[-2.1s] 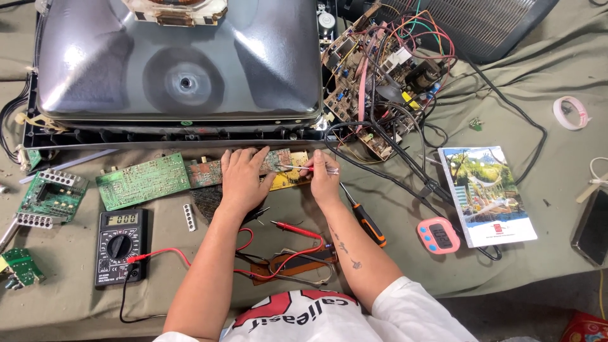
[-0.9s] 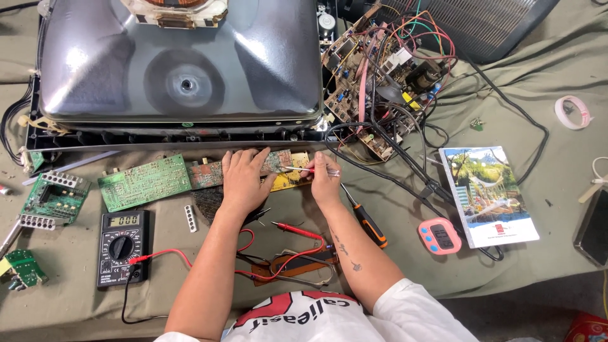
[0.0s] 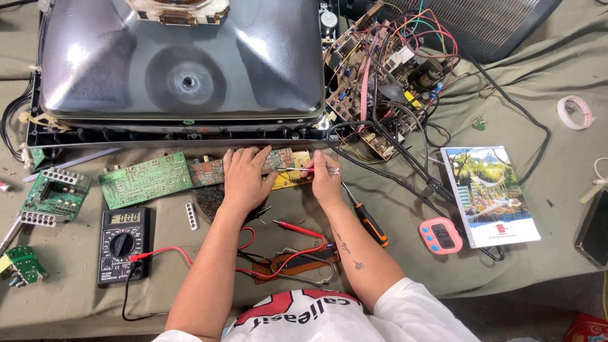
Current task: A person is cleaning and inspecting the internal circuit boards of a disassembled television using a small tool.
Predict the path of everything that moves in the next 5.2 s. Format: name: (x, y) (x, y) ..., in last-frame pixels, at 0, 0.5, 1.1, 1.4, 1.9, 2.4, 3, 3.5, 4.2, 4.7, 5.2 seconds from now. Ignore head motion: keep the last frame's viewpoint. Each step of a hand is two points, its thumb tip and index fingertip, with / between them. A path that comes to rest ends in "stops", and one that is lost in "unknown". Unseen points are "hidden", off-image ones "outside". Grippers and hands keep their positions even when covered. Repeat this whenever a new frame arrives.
right hand: (316, 150)/(304, 168) (318, 150)/(306, 168) (318, 150)/(307, 167) (320, 149)/(307, 166) (319, 148)/(307, 165) (316, 149)/(306, 165) (318, 154)/(309, 170) (326, 149)/(313, 165) (327, 156)/(312, 170) stops

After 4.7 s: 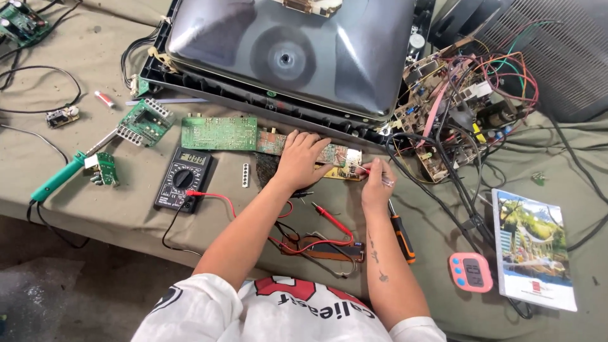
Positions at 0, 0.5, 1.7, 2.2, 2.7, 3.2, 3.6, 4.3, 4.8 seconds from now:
small screwdriver with red and clear handle: (367, 171) (371, 170) (343, 165) (340, 169) (338, 170) (337, 171) (329, 174) (338, 171) (356, 165)
left hand: (332, 167)/(328, 141) (330, 168)/(327, 142) (320, 163)/(311, 137) stops
right hand: (377, 158)/(362, 167) (381, 157)/(368, 166) (339, 166)/(337, 163) (338, 167)/(333, 168) (335, 167)/(329, 170) (334, 169)/(327, 172) (322, 175)/(319, 175) (337, 170)/(329, 175) (365, 158)/(351, 169)

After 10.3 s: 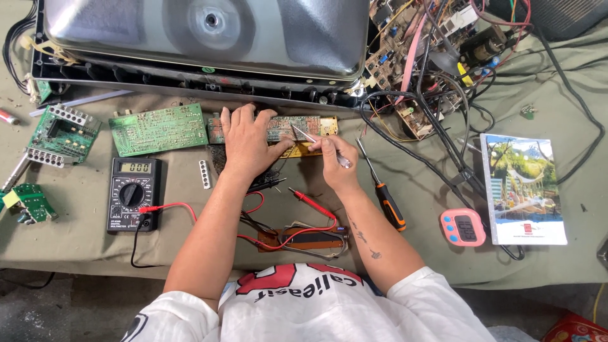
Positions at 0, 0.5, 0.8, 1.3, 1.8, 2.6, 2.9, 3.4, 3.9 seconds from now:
small screwdriver with red and clear handle: (320, 145) (329, 142) stops
right hand: (324, 136)/(312, 148) (335, 131)/(321, 144) (345, 128)/(326, 141) stops

